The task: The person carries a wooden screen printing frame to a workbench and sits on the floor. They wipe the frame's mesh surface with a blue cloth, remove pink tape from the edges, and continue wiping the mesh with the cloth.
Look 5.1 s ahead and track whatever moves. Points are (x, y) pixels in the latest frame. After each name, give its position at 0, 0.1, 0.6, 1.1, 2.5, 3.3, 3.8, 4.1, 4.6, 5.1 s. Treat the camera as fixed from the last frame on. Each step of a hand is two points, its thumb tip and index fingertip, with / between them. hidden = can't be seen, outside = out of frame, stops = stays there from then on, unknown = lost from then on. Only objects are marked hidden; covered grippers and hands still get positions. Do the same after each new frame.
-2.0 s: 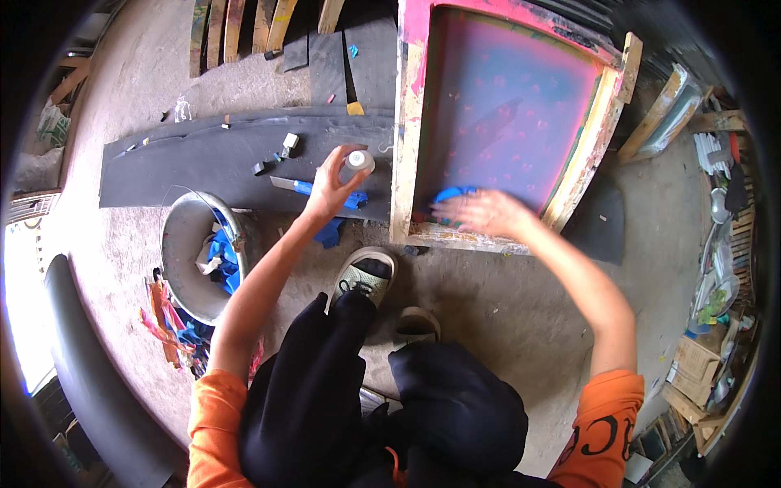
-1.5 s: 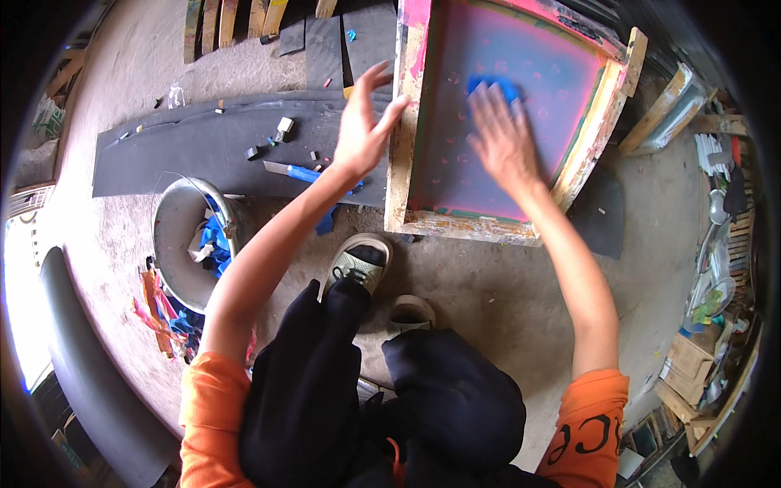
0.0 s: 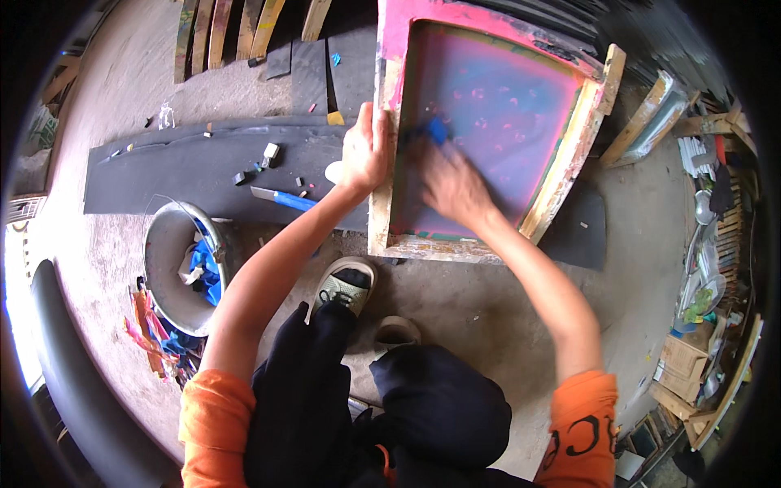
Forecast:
wooden screen printing frame with pink tape: (486, 132) (494, 132) (488, 132) (486, 133) (495, 106) (508, 112) (502, 107) (499, 105) stops
blue cloth: (434, 132) (424, 188) (429, 162) (488, 123) (526, 105) (537, 127) (518, 155) (522, 151) (520, 122) (515, 123)
left hand: (382, 111)/(382, 117) (391, 110)/(390, 116) (390, 108)/(388, 115) (385, 110)/(383, 118) (376, 64)/(383, 78) (371, 63)/(375, 74) (384, 64)/(387, 78) (378, 65)/(383, 79) stops
right hand: (428, 183)/(426, 146) (446, 194)/(432, 168) (459, 173)/(440, 158) (478, 163)/(484, 134) (466, 100)/(520, 97) (501, 67)/(534, 109) (504, 100)/(535, 139) (471, 124)/(519, 131) (455, 114)/(513, 110) (452, 116)/(510, 114)

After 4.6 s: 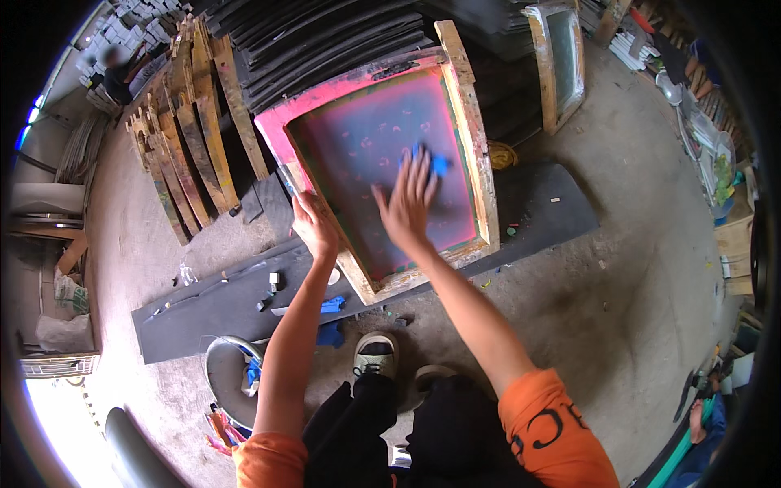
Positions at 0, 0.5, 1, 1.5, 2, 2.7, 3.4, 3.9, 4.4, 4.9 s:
wooden screen printing frame with pink tape: (388, 166) (388, 165) (397, 161) (395, 175) (405, 176) stops
blue cloth: (430, 162) (427, 166) (447, 209) (433, 228) (428, 242) (431, 229) (457, 218) (460, 214) (449, 234) (434, 244)
right hand: (379, 190)/(419, 157) (377, 193)/(419, 162) (388, 210)/(434, 195) (449, 239)/(424, 232) (446, 230)/(423, 231) (454, 231)/(422, 239) (471, 227)/(458, 213) (447, 228)/(442, 225) (449, 237)/(447, 233) (434, 244)/(432, 241)

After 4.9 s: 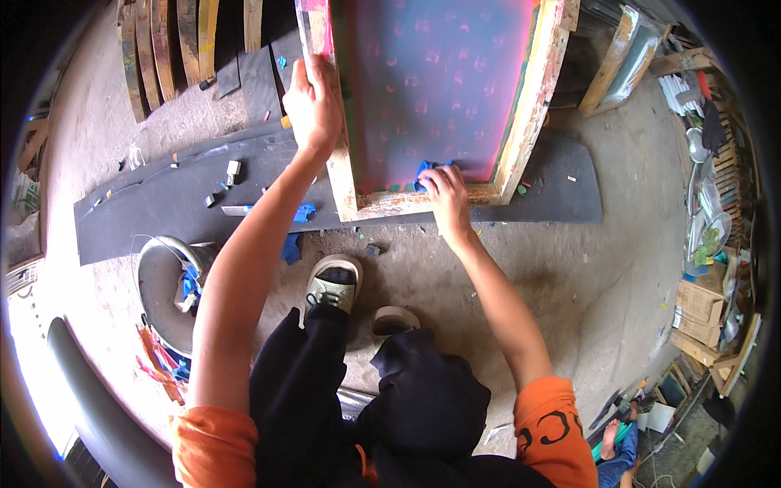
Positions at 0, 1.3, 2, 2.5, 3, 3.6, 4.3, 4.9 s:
wooden screen printing frame with pink tape: (437, 83) (426, 77) (439, 73) (436, 71) (442, 71) (433, 77) (425, 79) (412, 72)
blue cloth: (432, 172) (481, 46) outside outside (483, 21) (424, 59) (465, 141) (477, 103)
left hand: (311, 59)/(316, 74) (309, 60)/(318, 76) (318, 60)/(325, 75) (307, 65)/(322, 79) (313, 63)/(324, 76) (309, 66)/(322, 84) (299, 66)/(313, 83) (287, 66)/(301, 81)
right hand: (431, 172)/(432, 168) (426, 83)/(475, 43) (389, 60)/(417, 13) (380, 79)/(378, 31) (417, 77)/(447, 35) (386, 117)/(414, 68) (399, 123)/(462, 121) (399, 80)/(468, 83)

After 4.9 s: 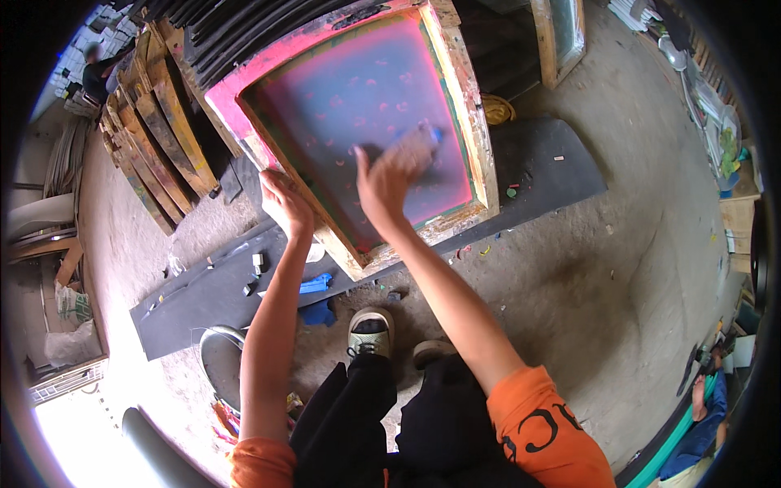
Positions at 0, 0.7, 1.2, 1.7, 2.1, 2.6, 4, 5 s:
wooden screen printing frame with pink tape: (362, 134) (371, 133) (365, 137) (368, 138) (370, 137) (368, 139) (367, 129) (379, 133)
blue cloth: (428, 137) (420, 49) (432, 99) (451, 150) (445, 139) (466, 196) hidden (420, 92)
left hand: (261, 174)/(280, 178) (269, 171)/(287, 176) (268, 171)/(288, 175) (268, 168)/(287, 170) (272, 168)/(291, 173) (277, 163)/(293, 169) (278, 162)/(293, 168) (286, 161)/(300, 169)
right hand: (355, 146)/(412, 122) (349, 72)/(417, 46) (395, 130)/(426, 91) (427, 182)/(444, 141) (438, 190)/(436, 147) (463, 201)/(467, 188) (385, 213)/(363, 201) (398, 107)/(419, 72)

